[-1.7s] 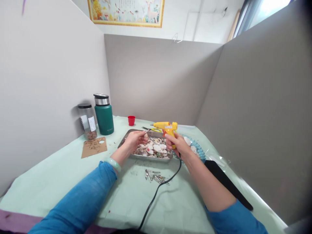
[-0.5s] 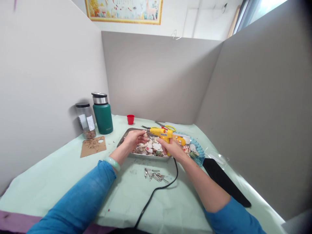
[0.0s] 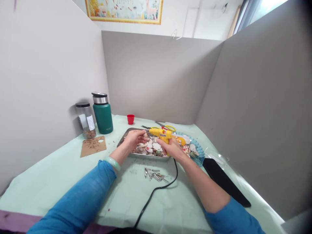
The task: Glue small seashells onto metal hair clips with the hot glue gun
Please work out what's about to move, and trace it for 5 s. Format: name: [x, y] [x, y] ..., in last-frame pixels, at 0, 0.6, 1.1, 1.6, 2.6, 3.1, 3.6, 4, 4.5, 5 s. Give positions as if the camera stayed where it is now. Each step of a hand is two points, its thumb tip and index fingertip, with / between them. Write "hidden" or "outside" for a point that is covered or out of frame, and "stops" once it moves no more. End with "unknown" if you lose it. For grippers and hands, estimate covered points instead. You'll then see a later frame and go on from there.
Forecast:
right hand: [158, 140]/[162, 149] [158, 139]/[162, 149] [157, 140]/[162, 150] [158, 140]/[162, 148] [158, 139]/[161, 147] [157, 140]/[162, 148] [157, 140]/[162, 148] [157, 140]/[162, 147] [157, 140]/[159, 143] [157, 141]/[158, 144]

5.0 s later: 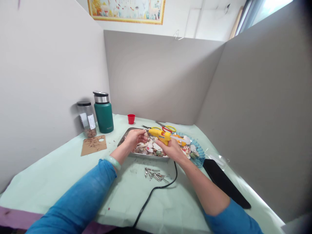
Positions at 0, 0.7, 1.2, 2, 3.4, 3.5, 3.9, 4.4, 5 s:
yellow hot glue gun: [163, 135] [163, 135] [171, 129] [173, 130] [172, 130] [172, 130] [173, 131] [171, 131] [171, 132]
metal hair clip: [146, 131] [146, 131] [148, 129] [157, 132] [157, 136] stops
left hand: [147, 131]/[146, 134] [146, 131]/[146, 133] [148, 130]/[148, 134] [156, 134]/[157, 135] [157, 139]/[154, 142] stops
right hand: [158, 140]/[159, 144] [158, 140]/[160, 145] [163, 136]/[164, 132] [162, 136]/[165, 133] [163, 138]/[164, 134] [163, 139]/[164, 134] [163, 137]/[164, 133] [163, 137]/[163, 134] [162, 138]/[162, 136]

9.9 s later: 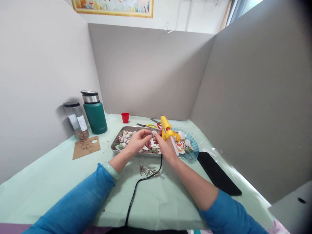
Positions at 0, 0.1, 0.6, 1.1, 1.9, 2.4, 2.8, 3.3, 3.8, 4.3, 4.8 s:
left hand: [154, 136]/[152, 135] [154, 136]/[152, 135] [153, 136]/[150, 137] [153, 137]/[150, 137] [152, 139]/[151, 141] [151, 139]/[152, 141] [150, 139]/[151, 141] [152, 135]/[149, 137] [154, 138]/[152, 135] [155, 139]/[152, 138] [154, 139]/[154, 138]

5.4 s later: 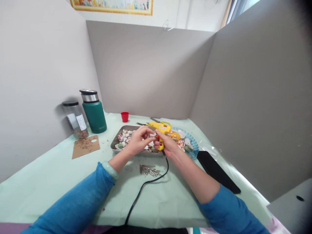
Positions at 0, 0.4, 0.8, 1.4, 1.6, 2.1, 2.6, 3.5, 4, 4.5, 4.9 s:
metal hair clip: [153, 135] [154, 135] [153, 134] [146, 127] [144, 126] [144, 125] [148, 129] [151, 132] stops
small white seashell: [154, 135] [155, 135] [154, 134] [147, 128] [145, 127] [145, 126] [149, 129] [152, 132] stops
left hand: [154, 138]/[154, 135] [154, 137]/[152, 136] [153, 135]/[151, 136] [146, 129]/[146, 127] [142, 125]/[143, 126] [142, 125]/[141, 125] [148, 131]/[146, 129] [151, 134]/[153, 132] [151, 136]/[152, 134] [152, 135]/[149, 138] [153, 138]/[152, 137]
right hand: [156, 129]/[156, 134] [155, 130]/[154, 134] [155, 131]/[153, 134] [155, 131]/[153, 138] [154, 132]/[153, 137] [153, 133]/[153, 138] [156, 131]/[157, 130] [154, 134]/[155, 130] stops

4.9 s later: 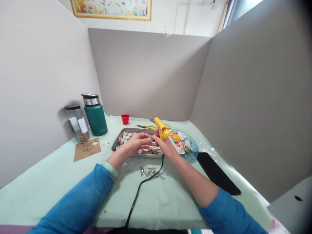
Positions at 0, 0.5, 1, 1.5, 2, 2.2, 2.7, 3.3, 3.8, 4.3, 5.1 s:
yellow hot glue gun: [162, 129] [163, 129] [164, 129] [165, 131] [158, 132] [160, 131] [156, 134] stops
metal hair clip: [152, 136] [152, 136] [152, 136] [153, 137] [142, 130] [138, 129] [139, 130] stops
small white seashell: [153, 136] [153, 136] [153, 136] [154, 137] [142, 131] [139, 130] [140, 130] stops
left hand: [153, 140]/[152, 139] [153, 140]/[151, 138] [152, 140]/[152, 138] [151, 140]/[153, 139] [142, 132]/[140, 131] [140, 131]/[137, 130] [139, 130]/[138, 129] stops
right hand: [154, 136]/[155, 132] [154, 135]/[156, 131] [155, 135]/[158, 132] [155, 136]/[158, 134] [151, 136]/[150, 140] [154, 134]/[152, 144] [150, 138]/[150, 149] stops

